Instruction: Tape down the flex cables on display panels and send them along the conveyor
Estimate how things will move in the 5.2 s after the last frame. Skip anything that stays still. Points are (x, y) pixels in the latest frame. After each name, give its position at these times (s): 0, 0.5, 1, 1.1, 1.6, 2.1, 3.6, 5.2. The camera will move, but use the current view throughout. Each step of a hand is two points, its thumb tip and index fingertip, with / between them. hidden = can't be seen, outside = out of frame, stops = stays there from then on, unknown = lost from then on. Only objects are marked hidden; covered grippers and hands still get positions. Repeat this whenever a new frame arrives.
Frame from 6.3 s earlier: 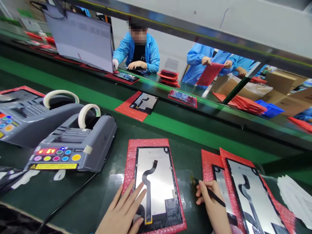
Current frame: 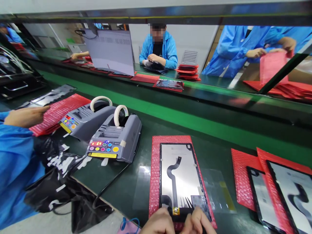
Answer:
display panel with flex cable: (181, 180) (181, 180) (181, 180) (181, 180) (181, 180) (181, 180) (205, 102) (184, 115)
red bubble-wrap bag: (177, 179) (177, 179) (177, 179) (177, 179) (177, 179) (177, 179) (197, 107) (180, 115)
display panel with flex cable: (295, 198) (295, 198) (295, 198) (295, 198) (295, 198) (295, 198) hidden (267, 214)
red bubble-wrap bag: (289, 190) (289, 190) (289, 190) (289, 190) (289, 190) (289, 190) hidden (274, 208)
black tweezers: hidden hidden (216, 198) (200, 190) (184, 171) (182, 171) (230, 110) hidden

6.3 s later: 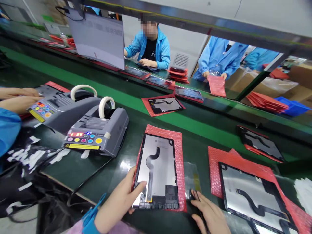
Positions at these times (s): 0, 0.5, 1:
black tweezers: (199, 208) (221, 202) (216, 199)
left hand: (145, 180)/(142, 167) (148, 184)/(153, 172) (161, 212)/(165, 181)
right hand: (191, 211)/(187, 202) (209, 189)/(207, 188) (202, 184)/(205, 191)

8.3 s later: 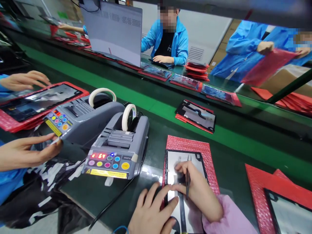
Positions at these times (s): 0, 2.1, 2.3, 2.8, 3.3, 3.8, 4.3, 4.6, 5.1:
display panel with flex cable: (197, 115) (200, 121) (207, 200) (202, 194) (195, 184) stops
red bubble-wrap bag: (195, 120) (191, 151) (185, 206) (193, 204) (193, 208) stops
black tweezers: (187, 181) (260, 174) outside outside outside outside outside outside outside
small yellow tape piece: hidden hidden hidden hidden (236, 218) (236, 218) (239, 219) (212, 232) (192, 221)
right hand: (171, 178)/(182, 175) (229, 147)/(243, 157) (257, 209)/(273, 232) outside/(280, 229) (260, 230)/(252, 233) (256, 229)/outside outside outside (209, 230)/outside

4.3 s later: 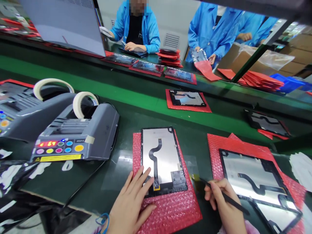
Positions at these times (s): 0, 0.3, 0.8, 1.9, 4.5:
black tweezers: (225, 196) (202, 207) (185, 201) (187, 206) hidden
small yellow tape piece: (196, 177) (172, 192) (157, 189) stops
left hand: (154, 200)/(156, 179) (148, 203)/(156, 185) (147, 203)/(156, 183) (148, 203)/(160, 190) (149, 211)/(157, 212)
right hand: (211, 183)/(210, 192) (190, 195)/(191, 207) (169, 191)/(171, 201) (170, 192)/(171, 199) unknown

